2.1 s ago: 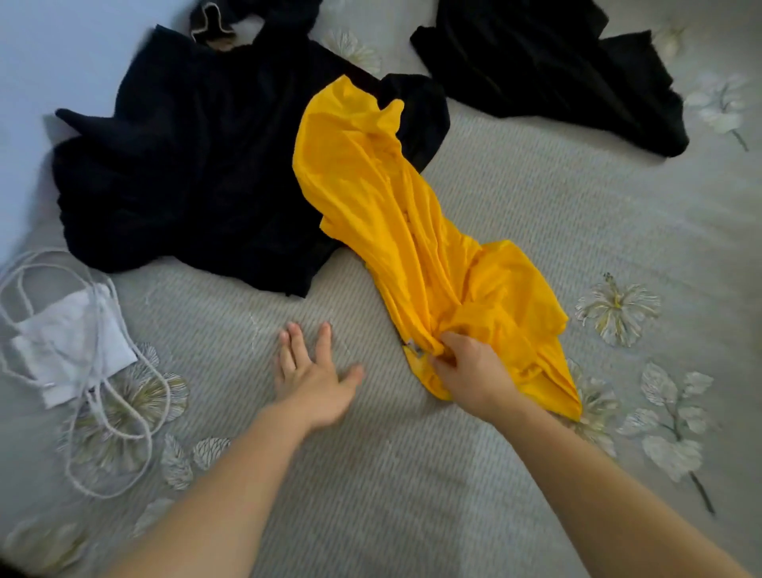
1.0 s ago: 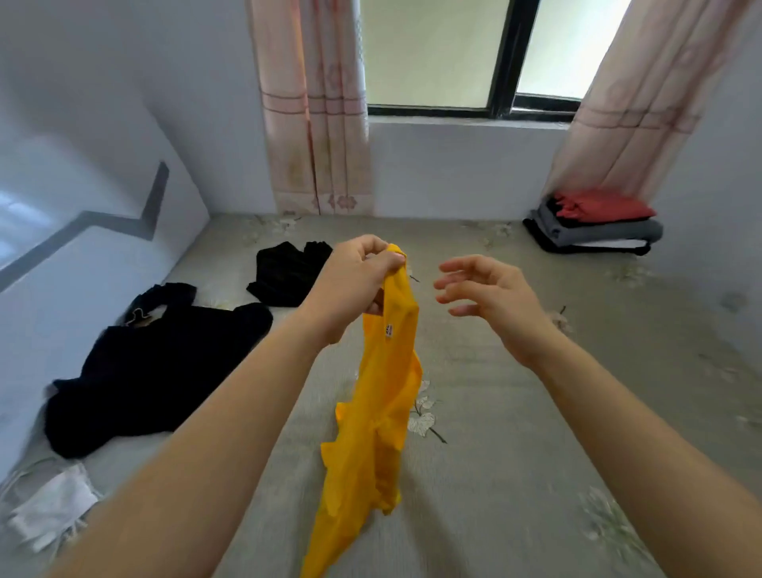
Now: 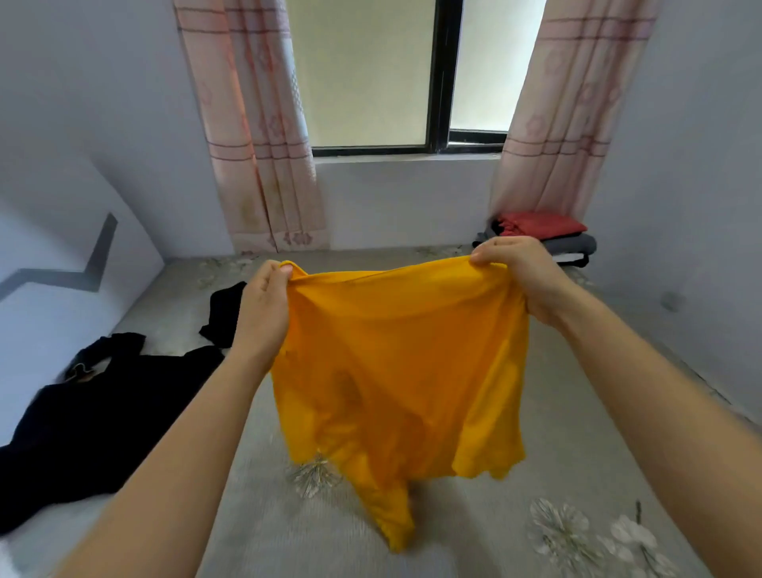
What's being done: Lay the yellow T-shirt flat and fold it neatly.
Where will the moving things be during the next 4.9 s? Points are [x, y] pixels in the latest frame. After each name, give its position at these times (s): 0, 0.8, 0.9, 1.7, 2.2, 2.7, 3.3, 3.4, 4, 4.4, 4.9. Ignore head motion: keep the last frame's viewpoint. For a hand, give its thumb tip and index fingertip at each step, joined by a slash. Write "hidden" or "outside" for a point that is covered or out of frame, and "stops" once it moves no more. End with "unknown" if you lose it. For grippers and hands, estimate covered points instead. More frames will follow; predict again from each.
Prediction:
yellow T-shirt: [399, 375] [373, 390] [370, 372] [381, 355] [372, 465] [373, 475] [374, 476] [374, 476] [375, 446] stops
left hand: [287, 262]/[295, 286] [258, 285]/[251, 294] [251, 262]/[250, 272] [269, 392]/[274, 368] outside/[278, 575] outside/[330, 577] [371, 495]/[368, 487] [377, 462]/[372, 448] [377, 418]/[370, 403] stops
right hand: [467, 257]/[465, 260] [515, 273]/[518, 276] [510, 267]/[508, 276] [507, 355]/[502, 365] [492, 536]/[488, 530] outside [435, 498]/[432, 496] [435, 467]/[432, 466] [422, 369]/[426, 372] [440, 358]/[439, 359] [433, 359]/[439, 356]

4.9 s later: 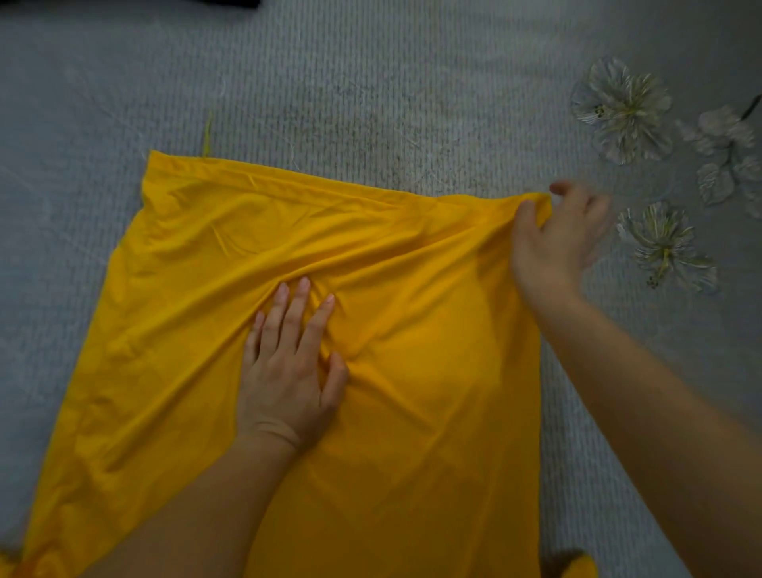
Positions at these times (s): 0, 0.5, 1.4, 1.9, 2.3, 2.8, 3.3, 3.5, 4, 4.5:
yellow T-shirt: [316, 459] [342, 424] [314, 410] [279, 457] [279, 457] [301, 502] [298, 511] [304, 545] [290, 522] [307, 517]
left hand: [334, 352]/[324, 294] [200, 167]/[140, 172] [246, 172]/[202, 130] [406, 536]/[397, 466] outside outside outside outside outside outside
right hand: [536, 198]/[554, 187] [533, 209]/[548, 215] [513, 199]/[538, 191] [461, 487]/[468, 412] [611, 577]/[614, 565] outside outside outside outside outside

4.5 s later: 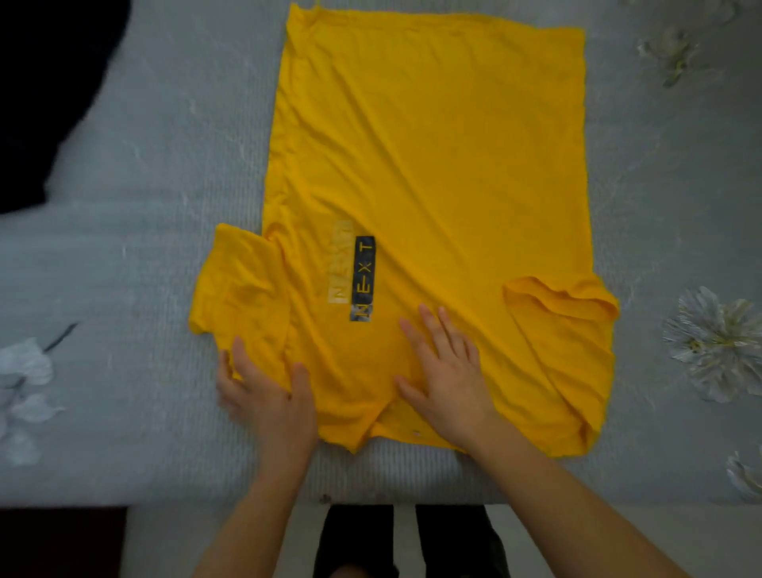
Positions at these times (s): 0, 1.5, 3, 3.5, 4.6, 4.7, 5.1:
left hand: [297, 361]/[242, 343] [317, 433]/[339, 379] [327, 137]/[305, 158] [374, 255]/[361, 224] [558, 334]/[528, 285] [601, 338]/[565, 280] [615, 319]/[618, 281]
right hand: [396, 372]/[405, 316] [498, 466]/[504, 378] [547, 142]/[543, 147] [492, 238]/[496, 203] [568, 168]/[557, 136] [576, 148]/[588, 123] [560, 155]/[575, 155]

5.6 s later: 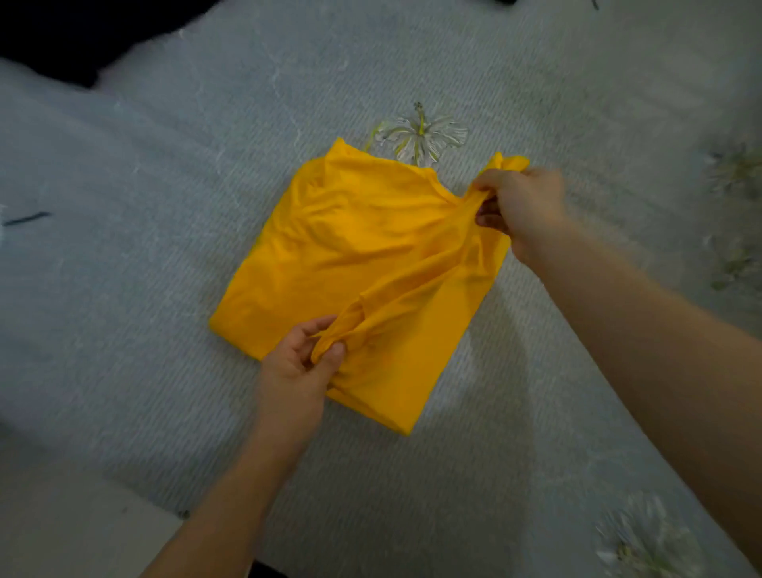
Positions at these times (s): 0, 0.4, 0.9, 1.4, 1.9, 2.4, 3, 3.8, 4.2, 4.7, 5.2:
yellow T-shirt: [369, 280] [345, 273] [352, 295] [358, 397] [368, 404] [385, 453] outside hidden hidden hidden outside
left hand: [344, 343]/[342, 322] [224, 340]/[196, 331] [316, 395]/[299, 372] [267, 359]/[244, 306] [293, 333]/[302, 303] [327, 403]/[349, 352] unknown
right hand: [473, 187]/[487, 194] [423, 222]/[448, 212] [441, 317]/[449, 344] [386, 315]/[390, 289] [389, 318]/[396, 289] [496, 435]/[478, 388] outside unknown

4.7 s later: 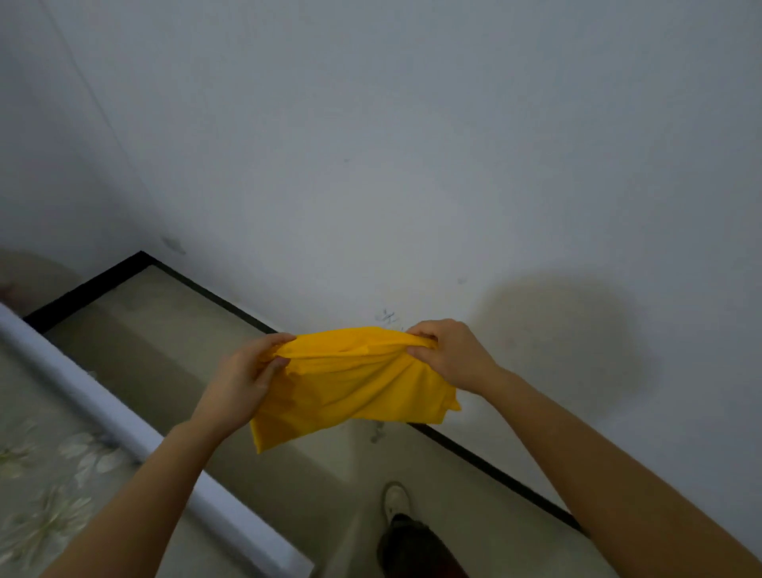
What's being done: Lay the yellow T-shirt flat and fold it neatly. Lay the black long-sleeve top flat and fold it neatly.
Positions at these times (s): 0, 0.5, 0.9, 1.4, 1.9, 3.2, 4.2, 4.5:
yellow T-shirt: [351, 379] [247, 289] [91, 239] outside outside outside stops
left hand: [284, 359]/[295, 338] [184, 286]/[187, 264] [20, 241]/[21, 227] outside outside outside outside outside
right hand: [408, 347]/[402, 341] [283, 248]/[277, 250] [126, 200]/[128, 204] outside outside outside outside outside

